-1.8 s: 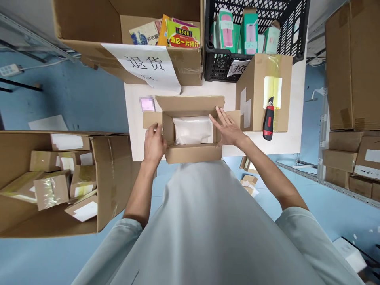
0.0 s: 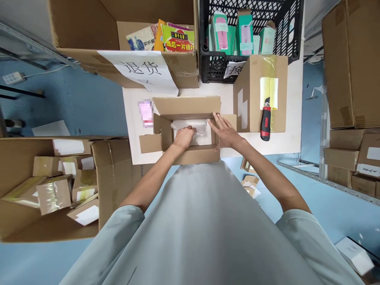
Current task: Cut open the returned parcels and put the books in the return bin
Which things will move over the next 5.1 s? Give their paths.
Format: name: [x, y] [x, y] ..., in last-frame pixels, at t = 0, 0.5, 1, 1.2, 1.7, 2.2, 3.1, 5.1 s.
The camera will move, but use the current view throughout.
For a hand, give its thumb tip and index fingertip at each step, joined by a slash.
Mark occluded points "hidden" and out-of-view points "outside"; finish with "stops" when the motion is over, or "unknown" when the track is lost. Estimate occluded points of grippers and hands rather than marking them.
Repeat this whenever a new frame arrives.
open cardboard box: [189, 131] [189, 134] [188, 132] [188, 132] [188, 132] [188, 132] [188, 134] [176, 138]
white foam wrapping sheet: [192, 131] [196, 138] [197, 144] [199, 147] [227, 118] [268, 88] [265, 92] [265, 92]
left hand: [189, 134]/[195, 133] [193, 138]/[199, 137] [196, 150]/[198, 140] [196, 150]/[192, 156] [217, 140]/[212, 130] [196, 129]/[193, 123] [184, 145]/[182, 136] [196, 143]/[196, 134]
right hand: [214, 149]/[206, 118] [210, 150]/[205, 121] [201, 146]/[199, 147] [205, 147]/[203, 135] [237, 132]/[233, 121] [270, 105]/[297, 83] [203, 140]/[203, 130] unknown

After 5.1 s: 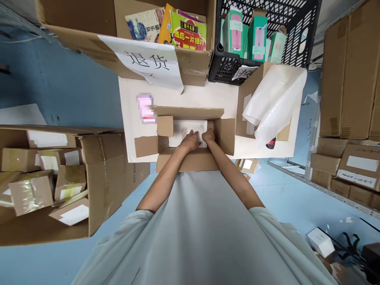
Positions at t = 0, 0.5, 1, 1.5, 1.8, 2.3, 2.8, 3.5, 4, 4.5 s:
white illustrated book: [188, 132] [183, 132] [200, 138] [209, 144] [207, 129] [243, 147] [253, 118] [266, 112] [259, 131] [261, 114]
left hand: [199, 144]/[198, 134] [191, 141]/[191, 135] [188, 140]/[185, 126] [181, 157]/[184, 137] [180, 149]/[183, 128] [233, 168]/[237, 162] [244, 146]/[230, 135] [252, 154]/[255, 141] [241, 158]/[230, 137] [258, 158]/[253, 141]

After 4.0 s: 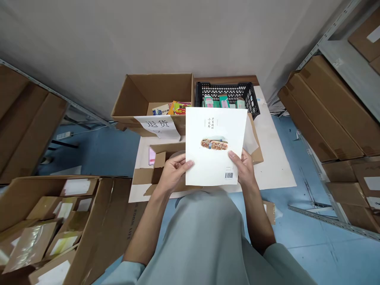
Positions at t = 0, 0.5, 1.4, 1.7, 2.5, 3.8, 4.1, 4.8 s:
white illustrated book: [214, 146] [208, 133] [210, 148] [207, 144] [219, 151] [209, 153] [211, 152] [205, 158]
left hand: [193, 160]/[195, 153] [206, 160]/[205, 151] [193, 158]/[191, 151] [198, 158]/[192, 150] [200, 163]/[198, 155] [184, 159]/[186, 153] [187, 158]/[183, 158] [171, 149]/[183, 155]
right hand: [229, 151]/[224, 146] [209, 160]/[213, 145] [227, 151]/[221, 146] [223, 149]/[226, 140] [232, 154]/[227, 150] [234, 155]/[230, 152] [227, 157]/[228, 154] [235, 150]/[227, 155]

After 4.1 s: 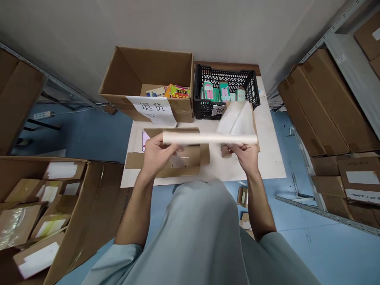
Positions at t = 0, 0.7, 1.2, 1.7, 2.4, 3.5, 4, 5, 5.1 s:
white foam wrapping sheet: [237, 120] [237, 120] [237, 120] [237, 120] [237, 120] [231, 113] [222, 112] [167, 159] [169, 157]
white illustrated book: [210, 139] [204, 143] [201, 134] [215, 127] [197, 144] [151, 95] stops
left hand: [186, 141]/[181, 142] [169, 131]/[180, 139] [185, 147]/[178, 147] [209, 161]/[213, 169] [166, 150]/[168, 141] [196, 116]/[197, 110] [207, 125]/[208, 110] [162, 153]/[169, 146] [168, 159]/[174, 147]
right hand: [227, 142]/[227, 141] [236, 136]/[226, 141] [221, 143]/[221, 139] [212, 146]/[209, 142] [198, 146]/[201, 137] [227, 124]/[243, 120] [230, 123]/[224, 121] [175, 153]/[170, 150] [171, 161]/[169, 154]

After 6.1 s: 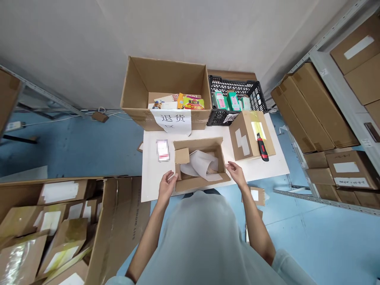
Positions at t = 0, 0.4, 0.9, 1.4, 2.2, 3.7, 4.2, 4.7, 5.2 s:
open cardboard box: [200, 165] [206, 167] [251, 195] [313, 254] [324, 254] hidden hidden hidden hidden
white foam wrapping sheet: [202, 163] [208, 168] [252, 195] [310, 256] hidden hidden hidden hidden hidden
red and black utility knife: [262, 148] [262, 148] [262, 148] [262, 148] [262, 148] [272, 145] [266, 150] [263, 152] [263, 152]
cardboard parcel with yellow tape: [252, 135] [252, 135] [252, 135] [252, 135] [252, 135] [252, 135] [253, 132] [247, 135] [220, 152]
left hand: [177, 173]/[173, 171] [188, 175]/[185, 170] [232, 184]/[228, 177] [295, 230]/[292, 221] [299, 212]/[287, 204] [254, 151]/[249, 146] [254, 153]/[248, 151] [247, 153]/[243, 153] [204, 159]/[199, 159]
right hand: [225, 164]/[225, 163] [227, 175]/[227, 170] [270, 220]/[267, 213] outside/[309, 282] [299, 220]/[299, 216] [271, 150]/[271, 149] [265, 147]/[263, 148] [264, 146]/[260, 149] [224, 170]/[225, 176]

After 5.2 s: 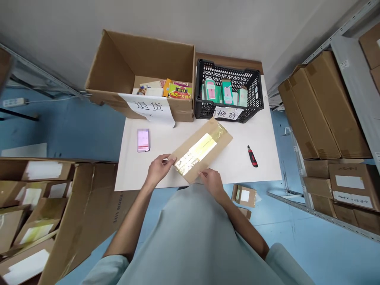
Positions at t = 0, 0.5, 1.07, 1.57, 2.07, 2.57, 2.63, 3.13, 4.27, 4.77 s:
cardboard parcel with yellow tape: [199, 150] [193, 150] [194, 159] [192, 154] [199, 159] [199, 160] [199, 159] [201, 157] [200, 162] [201, 151]
left hand: [175, 157]/[173, 156] [161, 171]/[166, 163] [166, 178]/[167, 164] [171, 173]/[170, 170] [176, 165]/[176, 168] [180, 181]/[178, 179] [179, 180]/[178, 178] [168, 161]/[168, 156] [176, 176]/[175, 170] [175, 159]/[174, 159]
right hand: [198, 172]/[199, 178] [226, 144]/[226, 142] [223, 178]/[224, 170] [219, 171]/[217, 162] [224, 157]/[220, 158] [225, 177]/[222, 171] [225, 176]/[222, 170] [235, 158]/[234, 156] [224, 178]/[225, 174] unknown

